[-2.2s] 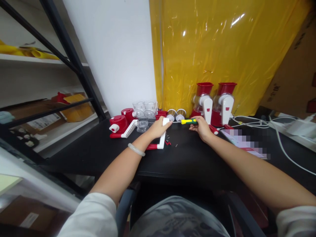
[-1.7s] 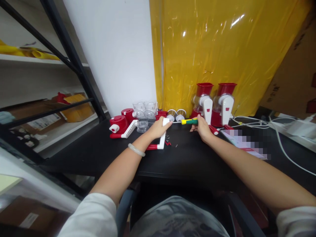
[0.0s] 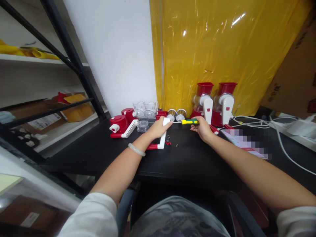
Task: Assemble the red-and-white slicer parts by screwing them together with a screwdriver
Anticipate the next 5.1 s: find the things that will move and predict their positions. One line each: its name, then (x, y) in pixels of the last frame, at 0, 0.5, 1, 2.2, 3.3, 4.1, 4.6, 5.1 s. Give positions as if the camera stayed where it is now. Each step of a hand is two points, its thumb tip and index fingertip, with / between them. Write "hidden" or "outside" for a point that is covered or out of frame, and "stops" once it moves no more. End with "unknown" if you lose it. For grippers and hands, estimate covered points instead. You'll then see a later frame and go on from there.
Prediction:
right hand: (195, 120)/(194, 118) (195, 114)/(194, 120) (196, 118)/(193, 118) (194, 116)/(194, 118) (195, 115)/(195, 118) (197, 117)/(195, 118) (197, 114)/(194, 120) (196, 119)/(194, 118)

